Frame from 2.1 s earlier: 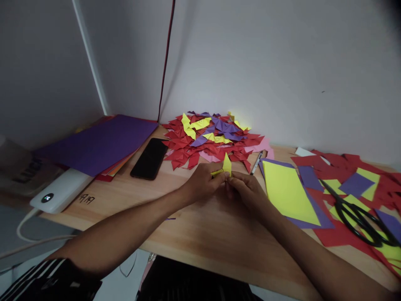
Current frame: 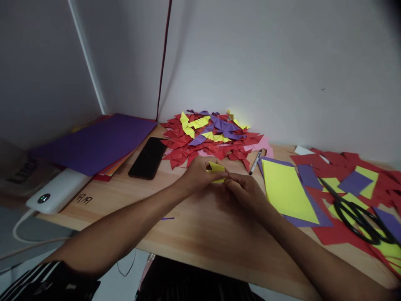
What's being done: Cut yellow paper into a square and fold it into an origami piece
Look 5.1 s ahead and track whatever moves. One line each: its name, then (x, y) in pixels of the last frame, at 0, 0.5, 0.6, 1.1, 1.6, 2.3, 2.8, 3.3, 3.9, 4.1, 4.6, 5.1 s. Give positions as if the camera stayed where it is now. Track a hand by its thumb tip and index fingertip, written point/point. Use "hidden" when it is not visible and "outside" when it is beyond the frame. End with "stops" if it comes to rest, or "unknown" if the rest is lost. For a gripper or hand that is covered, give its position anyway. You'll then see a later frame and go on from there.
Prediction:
yellow folded origami piece: (219, 171) (221, 168) (221, 168) (220, 169) (222, 168) (220, 174) (218, 176) (221, 170) (222, 169) (223, 168) (225, 168) (224, 163)
left hand: (231, 175)/(226, 174) (229, 173)/(225, 172) (228, 176)/(225, 175) (227, 179)/(222, 179) (224, 175)/(219, 180) (226, 172)/(220, 177) (228, 167)/(226, 172) (228, 181)/(226, 178) (224, 177)/(219, 181) (224, 174)/(221, 180) (225, 173)/(223, 176) (225, 167)/(226, 167)
right hand: (227, 182)/(227, 194) (228, 180)/(228, 192) (228, 180)/(228, 191) (227, 180)/(230, 194) (230, 179)/(232, 191) (228, 181)/(232, 193) (228, 183)/(233, 193) (229, 180)/(232, 192) (229, 180)/(234, 191) (230, 179)/(234, 190) (232, 176)/(234, 189) (232, 170)/(228, 172)

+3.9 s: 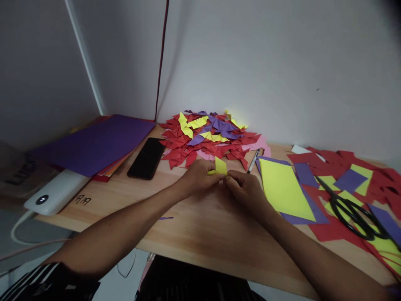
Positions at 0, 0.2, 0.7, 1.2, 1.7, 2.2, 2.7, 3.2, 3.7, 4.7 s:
left hand: (223, 177)/(218, 180) (222, 174)/(219, 179) (223, 172)/(221, 175) (223, 166)/(224, 167) (228, 175)/(230, 163) (222, 180)/(221, 172) (219, 165)/(215, 167) (221, 167)/(215, 168) (222, 168)/(215, 169) (221, 176)/(219, 175)
right hand: (228, 179)/(232, 190) (229, 178)/(232, 189) (230, 175)/(233, 188) (230, 169)/(227, 171) (223, 174)/(218, 172) (226, 171)/(229, 178) (224, 174)/(228, 160) (226, 174)/(225, 170) (227, 174)/(221, 174) (226, 176)/(225, 178)

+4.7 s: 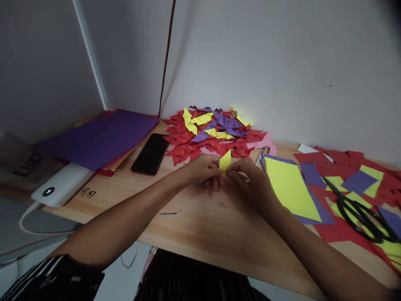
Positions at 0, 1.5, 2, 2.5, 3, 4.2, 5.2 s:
right hand: (231, 173)/(230, 175) (227, 174)/(226, 177) (231, 171)/(229, 174) (231, 169)/(228, 172) (234, 165)/(234, 166) (234, 168)/(233, 170) (234, 168)/(238, 171)

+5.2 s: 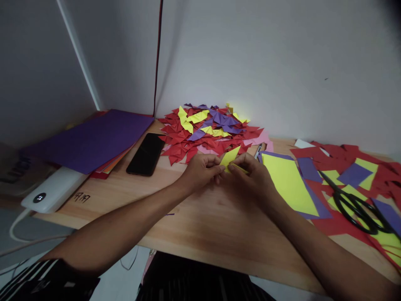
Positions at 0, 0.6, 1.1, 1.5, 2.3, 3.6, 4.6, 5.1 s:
right hand: (231, 167)/(235, 169) (229, 166)/(231, 169) (229, 166)/(231, 168) (233, 165)/(233, 162) (234, 165)/(232, 165) (229, 169)/(229, 169) (228, 170)/(225, 169) (228, 168)/(227, 172)

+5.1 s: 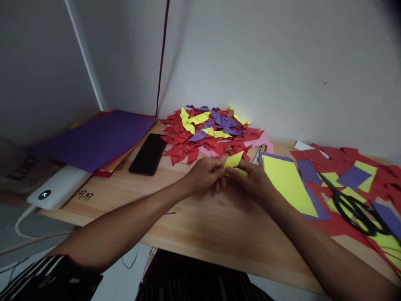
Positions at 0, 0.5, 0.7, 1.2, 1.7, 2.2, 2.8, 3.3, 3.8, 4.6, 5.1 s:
left hand: (229, 171)/(225, 178) (229, 172)/(222, 179) (225, 162)/(223, 170) (226, 159)/(222, 168) (223, 160)/(225, 154) (227, 167)/(225, 163) (223, 167)/(226, 167) (224, 166)/(225, 163) (225, 166)/(221, 165) (225, 163)/(221, 160) (224, 165)/(224, 158)
right hand: (228, 169)/(227, 172) (230, 164)/(233, 180) (235, 160)/(231, 169) (227, 167)/(229, 171) (233, 164)/(231, 168) (232, 165)/(234, 171) (229, 167)/(238, 174) (228, 168)/(236, 173) (226, 170)/(233, 175) (228, 165)/(234, 171) (225, 168)/(227, 174)

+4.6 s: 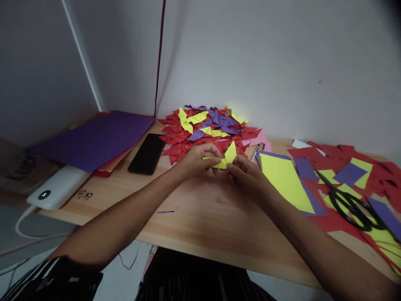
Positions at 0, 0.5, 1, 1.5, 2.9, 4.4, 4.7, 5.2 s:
left hand: (223, 161)/(219, 159) (222, 164)/(222, 156) (221, 169)/(223, 159) (222, 165)/(223, 166) (221, 167)/(222, 166) (218, 167)/(222, 170) (220, 167)/(220, 169) (223, 165)/(221, 165)
right hand: (226, 164)/(232, 170) (223, 167)/(225, 173) (226, 169)/(229, 174) (225, 172)/(225, 176) (223, 171)/(228, 176) (221, 170)/(226, 178) (223, 169)/(228, 175) (225, 166)/(229, 173)

